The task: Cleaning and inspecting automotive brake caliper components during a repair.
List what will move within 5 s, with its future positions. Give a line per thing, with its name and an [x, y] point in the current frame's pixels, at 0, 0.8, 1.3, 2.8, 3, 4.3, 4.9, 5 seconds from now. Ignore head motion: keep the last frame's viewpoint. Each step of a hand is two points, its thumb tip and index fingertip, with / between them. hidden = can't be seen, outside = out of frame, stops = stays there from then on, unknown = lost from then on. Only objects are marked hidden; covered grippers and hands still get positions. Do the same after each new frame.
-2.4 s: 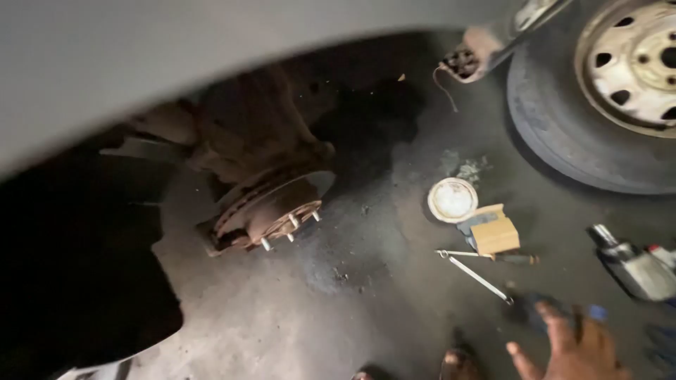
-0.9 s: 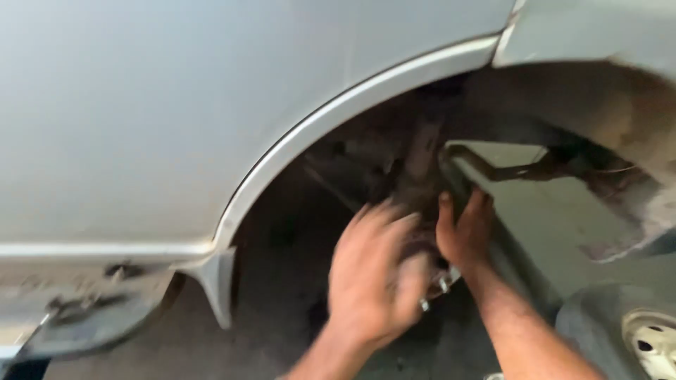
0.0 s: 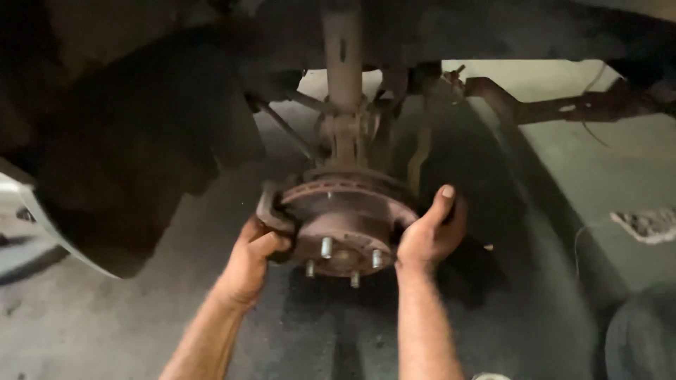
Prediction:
brake disc and hub assembly with pad bracket: [340, 225] [347, 239] [370, 222] [337, 224] [332, 230] [310, 227] [294, 234] [295, 224]
metal caliper slide pin: hidden hidden hidden [275, 250] [275, 250] [262, 251] [261, 245] [266, 254]
ribbed rubber pin boot: hidden hidden hidden [284, 265] [284, 265] [271, 258] [237, 288] [232, 293]
left hand: [281, 243]/[287, 217] [319, 278]/[280, 235] [337, 292]/[304, 228] [261, 327]/[257, 275] [251, 241]/[268, 238] [262, 243]/[284, 244] [243, 244]/[253, 249] [245, 255]/[249, 254]
right hand: [448, 192]/[441, 192] [442, 178]/[439, 173] [431, 166]/[421, 155] [371, 207]/[400, 152] [370, 210]/[397, 151] [363, 207]/[394, 156] [363, 205]/[396, 152] [426, 231]/[457, 185]

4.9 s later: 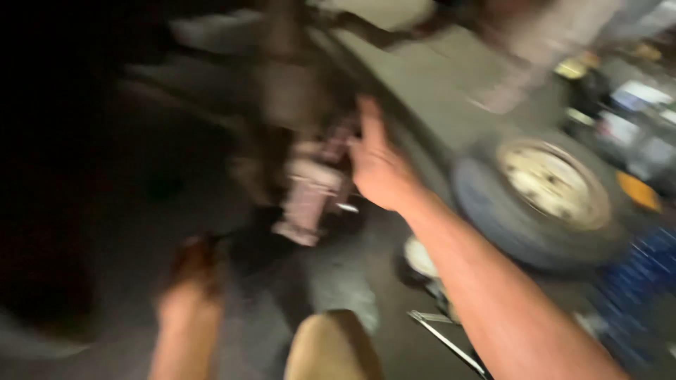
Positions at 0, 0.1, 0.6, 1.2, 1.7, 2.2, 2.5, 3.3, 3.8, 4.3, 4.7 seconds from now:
brake disc and hub assembly with pad bracket: [320, 185] [312, 170] stops
metal caliper slide pin: [220, 236] [215, 249] [237, 307] [212, 366] [189, 371] outside outside outside outside outside [112, 379]
ribbed rubber pin boot: [245, 274] [240, 281] [219, 319] [193, 379] outside outside outside outside outside outside [147, 360]
blue and pink rag: hidden [516, 370] [456, 325] [403, 285] [311, 333] [244, 356] [167, 370] [213, 360] [216, 366] [259, 347] [240, 348]
left hand: [191, 249]/[201, 249] [185, 264]/[189, 260] [208, 341]/[201, 327] [186, 378]/[194, 376] outside/[168, 378] outside/[183, 372] outside [139, 371]/outside outside outside/[162, 373] outside/[158, 344]
right hand: [359, 144]/[367, 98] [411, 142]/[411, 110] unknown

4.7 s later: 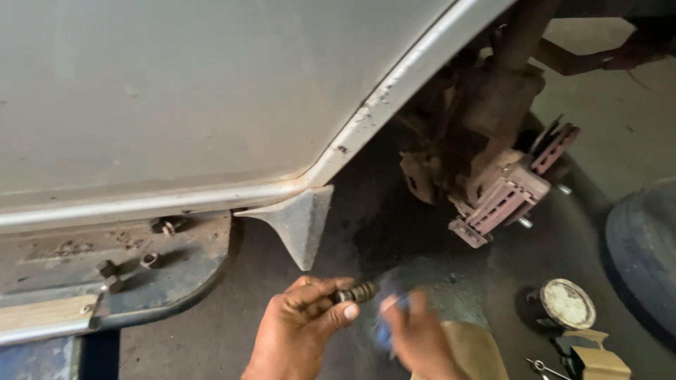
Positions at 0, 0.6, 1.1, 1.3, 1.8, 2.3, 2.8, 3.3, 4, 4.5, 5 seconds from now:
metal caliper slide pin: [338, 297] [354, 297] [358, 289] [359, 296] [356, 305] [347, 302] [340, 297] [336, 299] stops
ribbed rubber pin boot: [359, 292] [379, 296] [416, 237] [412, 222] [425, 203] [432, 186] [439, 191] [457, 174] [465, 184] stops
blue and pink rag: [389, 315] [368, 361] stops
left hand: [354, 310]/[355, 284] [346, 297]/[351, 296] [334, 286]/[340, 297] [335, 290]/[340, 300] [335, 301]/[337, 314] [326, 293]/[328, 309] [324, 291]/[321, 300] stops
right hand: [394, 309]/[411, 299] [371, 317]/[370, 289] [408, 248]/[410, 223] [410, 235]/[411, 202] [440, 211]/[428, 190] [456, 190]/[446, 173] [456, 189]/[453, 177] [476, 170]/[459, 163] [484, 175]/[458, 172] [486, 170]/[463, 173] [485, 170]/[460, 175]

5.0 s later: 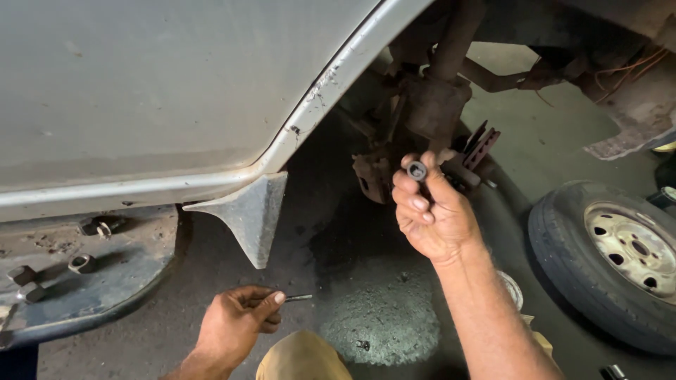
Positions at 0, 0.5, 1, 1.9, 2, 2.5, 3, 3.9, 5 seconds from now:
metal caliper slide pin: [294, 299] [295, 299] [295, 299] [292, 298] [293, 297] [280, 300] [288, 303] [285, 312] [280, 312]
ribbed rubber pin boot: [417, 171] [414, 182] [385, 177] [375, 202] [377, 206] [381, 234] [377, 257] [397, 256] [348, 278]
left hand: [284, 292]/[278, 302] [286, 292]/[279, 301] [282, 295]/[279, 300] [281, 295]/[279, 299] [279, 294]/[277, 296] [272, 295]/[266, 300] [283, 300]/[272, 305] [281, 307]/[270, 313] [275, 307]/[265, 309]
right hand: [432, 159]/[411, 164] [432, 165]/[407, 171] [381, 179]/[376, 168] [377, 198]/[379, 191] [381, 208]/[378, 198] [370, 246]/[370, 237] [367, 267]/[367, 260] [407, 256]/[392, 248] [352, 271]/[347, 266]

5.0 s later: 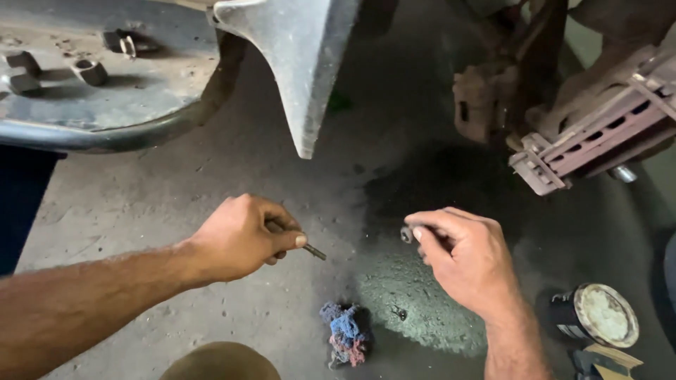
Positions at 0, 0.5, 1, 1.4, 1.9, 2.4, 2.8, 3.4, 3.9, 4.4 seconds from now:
metal caliper slide pin: [312, 249] [309, 257] [311, 262] [312, 262] [313, 264] [314, 267] [308, 275] [305, 275] [302, 274] [296, 283]
ribbed rubber pin boot: [410, 233] [428, 228] [414, 223] [436, 208] [462, 228] [412, 240] [449, 234] [424, 230] [405, 228] [434, 232]
left hand: [308, 239]/[294, 241] [306, 245]/[292, 247] [306, 252]/[293, 253] [308, 252]/[295, 252] [312, 255]/[295, 255] [312, 257]/[297, 257] [307, 265]/[292, 263] [270, 257]/[271, 255] [301, 267]/[286, 262] [296, 274]/[283, 263]
right hand: [417, 226]/[412, 218] [419, 226]/[419, 221] [417, 220]/[412, 214] [442, 224]/[441, 205] [479, 230]/[468, 214] [408, 240]/[405, 239] [460, 243]/[453, 221] [422, 244]/[425, 224] [412, 230]/[408, 229] [444, 244]/[446, 225]

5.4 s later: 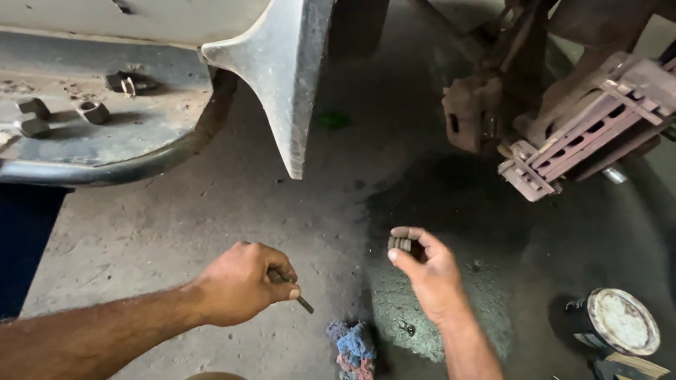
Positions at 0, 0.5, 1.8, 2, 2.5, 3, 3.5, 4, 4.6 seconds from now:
metal caliper slide pin: [302, 302] [302, 305] [264, 350] [287, 361] [338, 278] [331, 286] [321, 271] [355, 256] [417, 229]
ribbed rubber pin boot: [400, 245] [401, 262] [358, 371] [367, 343] [399, 339] hidden hidden hidden hidden
blue and pink rag: [354, 349] [354, 349] [350, 353] [348, 350] [361, 346] [341, 352] [358, 278] [387, 268] [437, 252]
left hand: [300, 292]/[289, 283] [297, 295]/[287, 284] [266, 338]/[268, 329] [286, 345]/[287, 332] [320, 290]/[319, 275] [308, 291]/[311, 286] [307, 272]/[307, 284] unknown
right hand: [391, 252]/[392, 235] [387, 260]/[405, 239] [352, 375]/[352, 362] [355, 350]/[355, 342] [382, 346]/[381, 341] [355, 360]/[365, 331] [385, 283]/[387, 255] [250, 241]/[245, 225] [461, 250]/[442, 226]

